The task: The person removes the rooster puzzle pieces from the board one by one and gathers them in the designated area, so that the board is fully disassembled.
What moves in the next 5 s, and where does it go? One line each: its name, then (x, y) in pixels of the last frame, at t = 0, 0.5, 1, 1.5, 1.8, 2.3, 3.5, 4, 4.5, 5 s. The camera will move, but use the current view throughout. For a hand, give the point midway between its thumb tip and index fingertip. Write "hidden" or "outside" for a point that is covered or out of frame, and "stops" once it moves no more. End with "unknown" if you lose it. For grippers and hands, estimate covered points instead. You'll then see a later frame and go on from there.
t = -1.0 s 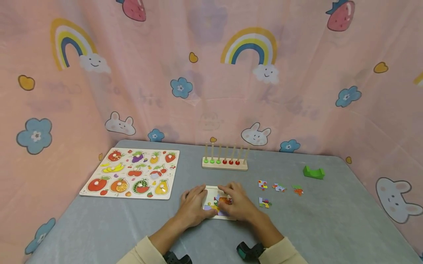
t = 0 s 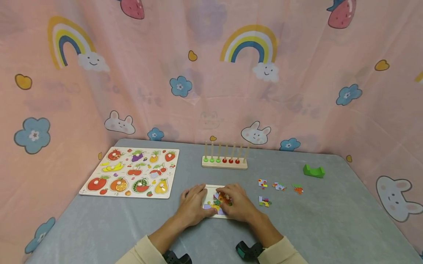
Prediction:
green and multicolored jigsaw piece: (217, 199) (218, 198) (225, 193) (238, 191) (250, 191) (266, 192) (285, 200) (283, 203) stops
right hand: (225, 196) (224, 195) (231, 189) (243, 188) (255, 189) (270, 188) (288, 196) (287, 199) (286, 191) (270, 184)

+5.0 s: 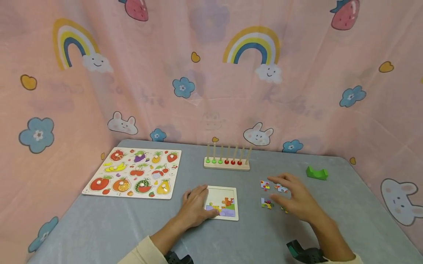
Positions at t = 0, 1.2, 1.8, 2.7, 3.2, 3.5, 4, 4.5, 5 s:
orange jigsaw piece: (228, 202) (228, 202) (228, 202) (228, 202) (228, 200) (229, 198) (242, 193) (261, 191) (280, 192)
right hand: (273, 185) (236, 189) (231, 198) (232, 203) (233, 199) (235, 197) (248, 192) (266, 190) (285, 192)

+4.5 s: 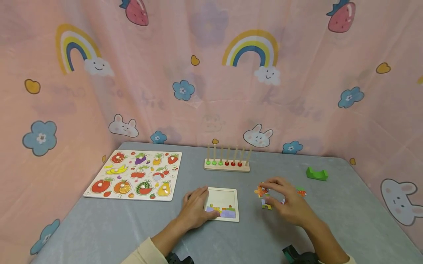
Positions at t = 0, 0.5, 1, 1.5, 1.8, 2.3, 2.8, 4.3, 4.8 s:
orange jigsaw piece: (261, 191) (279, 192) (294, 196) (303, 204) (303, 207) (304, 208) hidden (306, 210) (306, 210)
right hand: (266, 191) (285, 192) (299, 196) (307, 201) (308, 204) (307, 205) (293, 195) (226, 194) (220, 202)

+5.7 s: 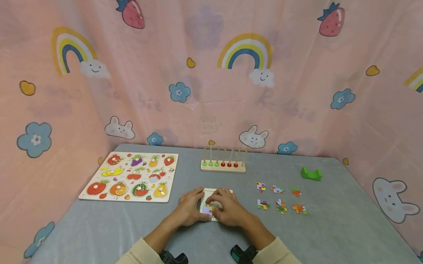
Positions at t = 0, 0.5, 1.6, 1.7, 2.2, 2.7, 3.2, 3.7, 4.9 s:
purple corner jigsaw piece: (207, 210) (207, 208) (238, 201) (242, 203) (260, 209) (265, 219) stops
right hand: (216, 207) (214, 208) (243, 198) (246, 199) (264, 207) (270, 217) (269, 219) (271, 210) (230, 195)

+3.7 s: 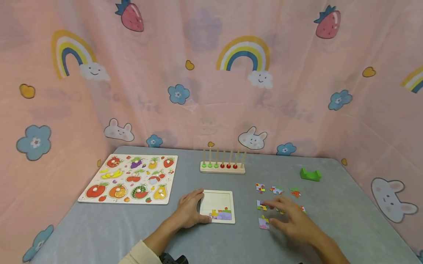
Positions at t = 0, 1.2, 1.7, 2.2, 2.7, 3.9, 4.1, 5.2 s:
purple and yellow jigsaw piece: (216, 215) (216, 215) (216, 215) (216, 215) (217, 214) (224, 208) (232, 206) (269, 210)
right hand: (270, 211) (230, 196) (226, 202) (225, 213) (228, 212) (231, 207) (238, 205) (273, 210)

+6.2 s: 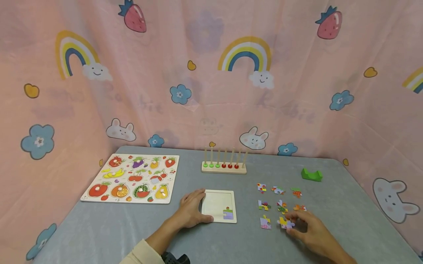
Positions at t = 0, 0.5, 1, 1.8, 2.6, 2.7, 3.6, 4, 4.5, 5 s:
purple jigsaw piece with green stripe: (228, 214) (228, 214) (228, 214) (228, 214) (228, 214) (228, 214) (228, 214) (227, 213) (228, 213) (234, 207)
right hand: (289, 222) (289, 224) (289, 218) (260, 202) (234, 200) (234, 201) (231, 212) (231, 212) (232, 211) (238, 205)

